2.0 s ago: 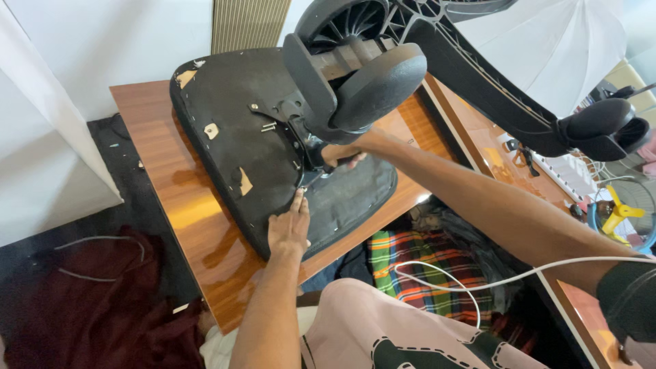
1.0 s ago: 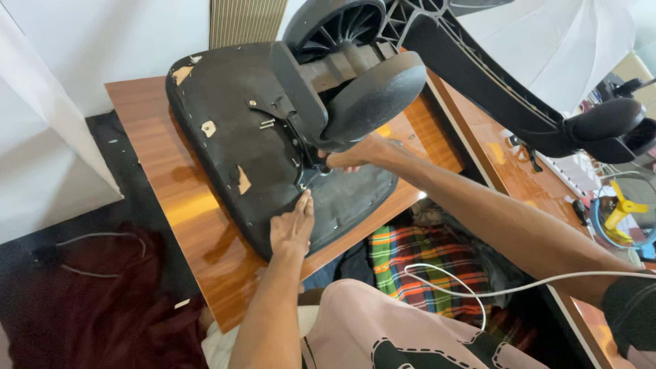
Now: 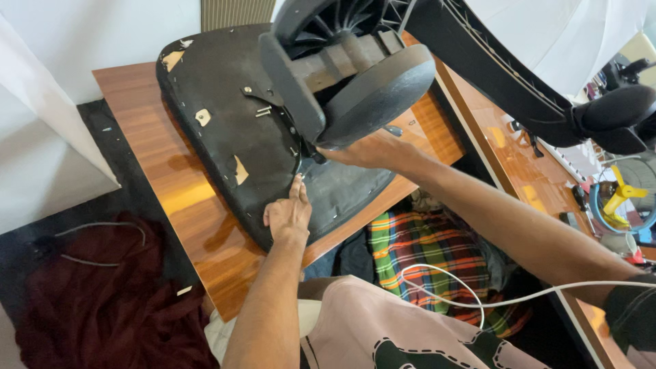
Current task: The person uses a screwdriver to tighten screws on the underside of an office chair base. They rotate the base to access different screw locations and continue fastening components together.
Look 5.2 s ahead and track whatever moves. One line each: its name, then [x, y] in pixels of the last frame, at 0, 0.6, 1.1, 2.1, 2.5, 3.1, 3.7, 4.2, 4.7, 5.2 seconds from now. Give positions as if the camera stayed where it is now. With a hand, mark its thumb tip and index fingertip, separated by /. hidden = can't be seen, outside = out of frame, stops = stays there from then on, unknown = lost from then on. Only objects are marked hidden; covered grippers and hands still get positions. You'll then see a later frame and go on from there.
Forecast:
left hand: [300, 234]/[298, 183] [294, 217]/[299, 187] [303, 218]/[299, 188] [316, 163]/[312, 150] [328, 158]/[318, 150] [331, 160]/[323, 156] [329, 161]/[321, 150] [329, 167]/[328, 151] [316, 165]/[318, 152] [321, 170]/[316, 160]
right hand: [321, 148]/[318, 134] [342, 156]/[326, 147] [322, 145]/[318, 126] [317, 148]/[320, 136] [325, 151]/[320, 142] [315, 130]/[315, 121] [313, 140]/[316, 133] [330, 149]/[326, 127] [330, 161]/[319, 129] [320, 164]/[314, 148]

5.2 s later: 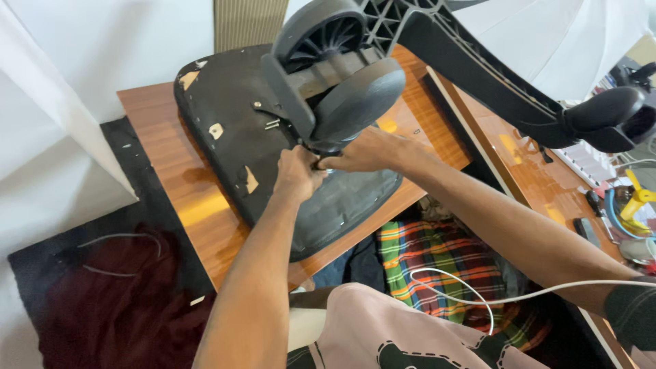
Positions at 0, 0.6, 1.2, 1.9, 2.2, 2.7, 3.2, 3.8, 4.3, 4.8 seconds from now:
black-handled screwdriver: [319, 162] [329, 155] [331, 151] [327, 161] [326, 157] [326, 160] [329, 161] [326, 162] stops
left hand: [325, 175]/[320, 165] [335, 164]/[327, 150] [335, 165]/[322, 145] [333, 171]/[322, 147] [332, 168]/[322, 150] [298, 192]/[294, 189] [299, 214]/[300, 182] [301, 212]/[300, 181] [302, 214]/[303, 182] [305, 219]/[304, 183]
right hand: [323, 169]/[318, 153] [322, 142]/[324, 138] [343, 157]/[332, 128] [323, 149]/[324, 136] [332, 160]/[323, 147] [337, 161]/[326, 144] [339, 164]/[327, 140] [331, 151]/[323, 134] [317, 145]/[319, 133] [332, 169]/[327, 160]

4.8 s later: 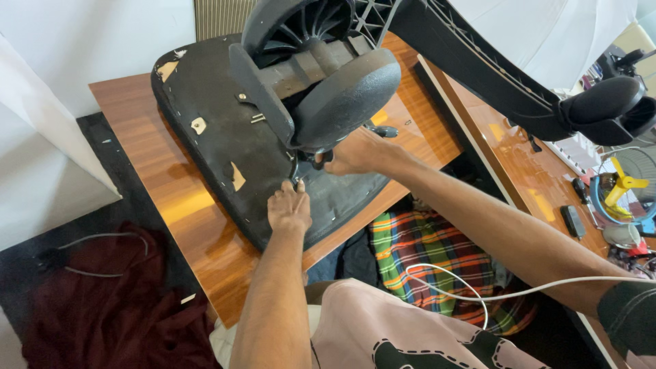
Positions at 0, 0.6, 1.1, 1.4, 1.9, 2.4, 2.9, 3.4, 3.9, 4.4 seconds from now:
black-handled screwdriver: [319, 162] [317, 162] [300, 166] [298, 167] [315, 160] [317, 157] [317, 158] [323, 158] [370, 169] [382, 171]
left hand: [301, 216]/[298, 180] [302, 214]/[297, 181] [302, 215]/[295, 182] [300, 212]/[291, 180] [300, 198]/[292, 185] [294, 212]/[299, 187] [294, 213]/[298, 186] [290, 215]/[297, 186] [291, 212]/[297, 186] [292, 220]/[299, 192]
right hand: [327, 166]/[320, 157] [325, 161]/[322, 152] [301, 146]/[310, 148] [305, 150]/[309, 147] [321, 147]/[317, 144] [319, 144]/[313, 138] [321, 147]/[309, 131] [333, 161]/[325, 145] [378, 169]/[377, 160] [390, 172]/[392, 166]

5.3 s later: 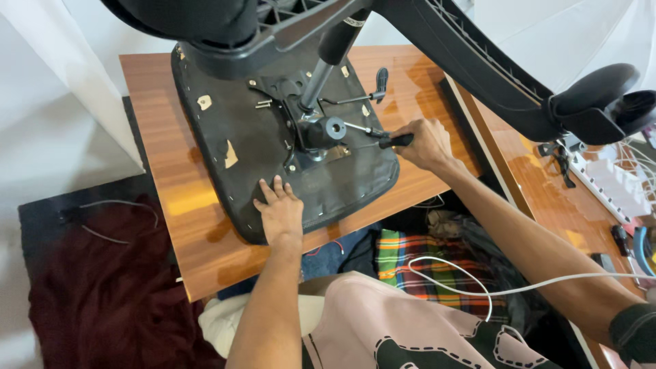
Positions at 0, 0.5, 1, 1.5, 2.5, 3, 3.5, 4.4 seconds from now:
black-handled screwdriver: [387, 142] [376, 137] [342, 153] [335, 157] [321, 150] [317, 154] [315, 152] [310, 148]
left hand: [285, 203]/[284, 182] [269, 206]/[263, 176] [277, 204]/[288, 170] [284, 204]/[294, 170] [280, 204]/[295, 172] [289, 201]/[300, 168] [289, 207]/[293, 175] [286, 212]/[294, 182]
right hand: [397, 150]/[393, 136] [391, 139]/[378, 133] [353, 163]/[352, 148] [346, 166]/[342, 151] [330, 148]/[331, 139] [327, 153]/[327, 146] [324, 148]/[319, 131] [314, 144]/[327, 138]

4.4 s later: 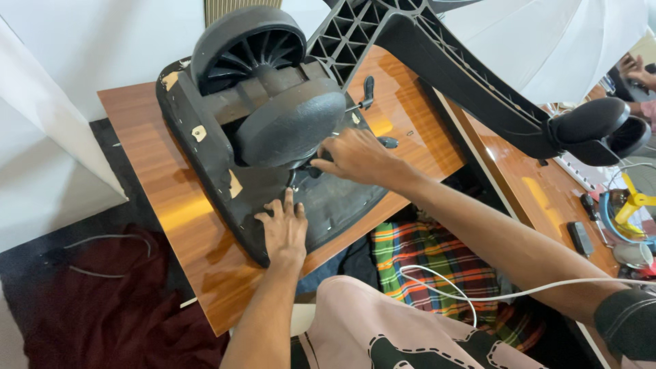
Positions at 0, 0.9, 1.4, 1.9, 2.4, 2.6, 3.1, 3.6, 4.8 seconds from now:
right hand: [319, 167]/[330, 157] [315, 171]/[306, 137] [317, 165]/[307, 154] [313, 163]/[308, 151] [319, 163]/[319, 145] [317, 155]/[319, 143] [309, 159]/[305, 146] [323, 157]/[318, 144] [335, 164]/[332, 158]

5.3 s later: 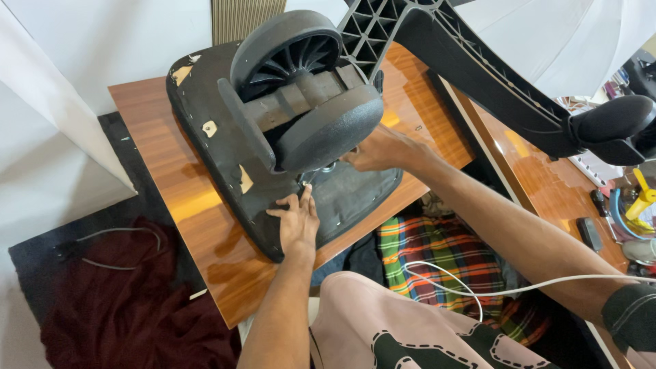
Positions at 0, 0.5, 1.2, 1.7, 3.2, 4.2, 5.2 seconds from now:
left hand: [292, 232]/[310, 197] [301, 227]/[309, 199] [299, 233]/[310, 200] [301, 227]/[308, 200] [332, 166]/[327, 150] [334, 168]/[316, 147] [327, 161]/[307, 141]
right hand: [345, 158]/[341, 152] [348, 161]/[343, 143] [344, 160]/[336, 141] [330, 158]/[322, 135] [327, 153]/[325, 137] [356, 154]/[354, 141] [342, 151]/[337, 131]

